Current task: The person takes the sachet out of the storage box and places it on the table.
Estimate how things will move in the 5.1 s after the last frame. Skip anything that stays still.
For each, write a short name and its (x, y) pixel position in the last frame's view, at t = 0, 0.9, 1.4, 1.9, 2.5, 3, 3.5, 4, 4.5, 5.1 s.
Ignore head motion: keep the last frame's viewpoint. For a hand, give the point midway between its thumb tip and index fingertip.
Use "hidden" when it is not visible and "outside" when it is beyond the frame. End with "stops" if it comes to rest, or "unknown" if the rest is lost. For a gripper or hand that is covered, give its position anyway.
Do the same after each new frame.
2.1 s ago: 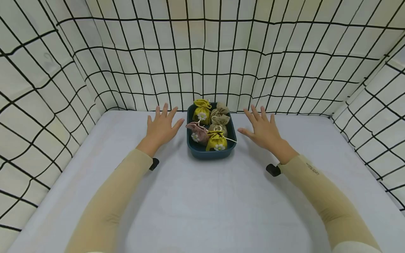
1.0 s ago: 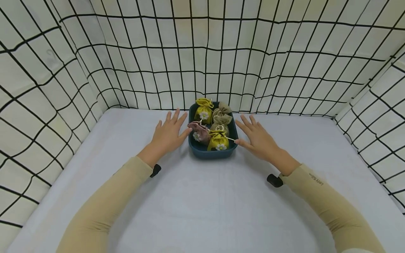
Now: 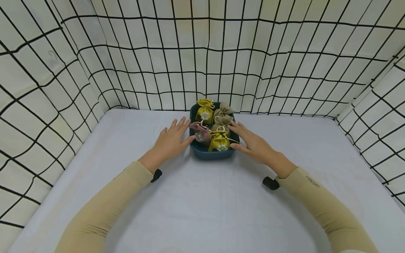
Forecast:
right hand: (221, 135) (216, 133) (214, 132) (213, 135) (211, 138) (209, 139) stops

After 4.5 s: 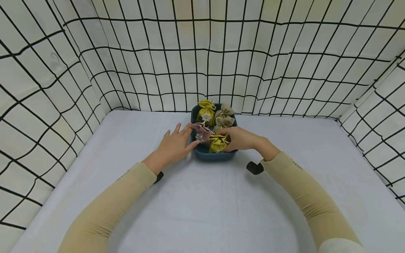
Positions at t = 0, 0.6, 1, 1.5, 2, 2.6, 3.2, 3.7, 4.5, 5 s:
yellow drawstring sachet with daisy: (218, 144) (217, 144) (217, 144) (218, 143) (219, 141) (221, 138) (224, 135) (227, 136) (241, 134) (252, 133)
right hand: (211, 143) (211, 143) (210, 143) (211, 143) (212, 139) (216, 134) (219, 129) (222, 130) (236, 129) (247, 127)

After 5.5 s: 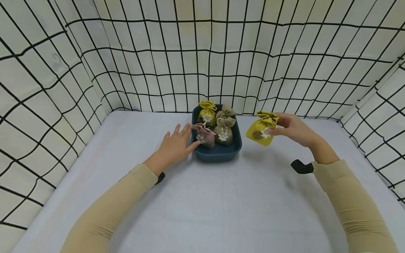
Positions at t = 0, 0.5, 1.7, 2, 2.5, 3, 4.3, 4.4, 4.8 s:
yellow drawstring sachet with daisy: (262, 130) (268, 129) (279, 130) (280, 130) (284, 130) (289, 129) stops
right hand: (257, 125) (263, 124) (274, 125) (275, 125) (279, 125) (283, 123) (287, 123) stops

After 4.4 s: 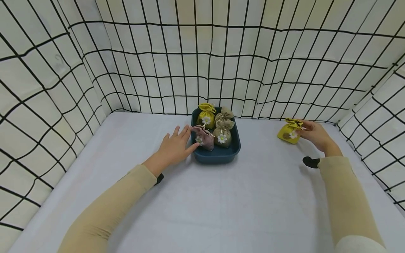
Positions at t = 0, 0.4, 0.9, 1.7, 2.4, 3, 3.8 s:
right hand: (286, 126) (287, 126) (290, 127) (297, 120) (285, 115) (270, 110) (240, 124)

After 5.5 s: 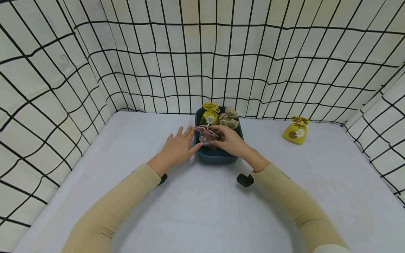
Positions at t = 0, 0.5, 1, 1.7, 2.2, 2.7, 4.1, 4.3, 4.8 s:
pink drawstring sachet with daisy: (208, 137) (207, 137) (206, 137) (205, 137) (208, 135) (214, 133) (228, 132) (231, 130) (237, 129)
right hand: (203, 134) (201, 136) (198, 137) (197, 136) (201, 134) (207, 131) (225, 127) (226, 126) (232, 126)

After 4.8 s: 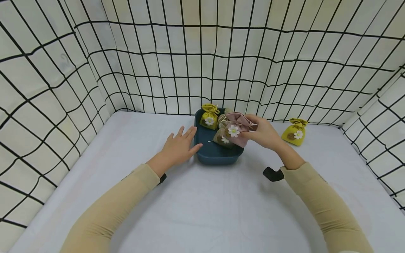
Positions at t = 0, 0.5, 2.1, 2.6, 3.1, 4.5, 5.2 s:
pink drawstring sachet with daisy: (237, 130) (245, 129) (274, 133) (279, 137) (285, 143) (300, 145) (311, 143)
right hand: (232, 127) (241, 126) (270, 129) (275, 133) (280, 139) (294, 143) (305, 140)

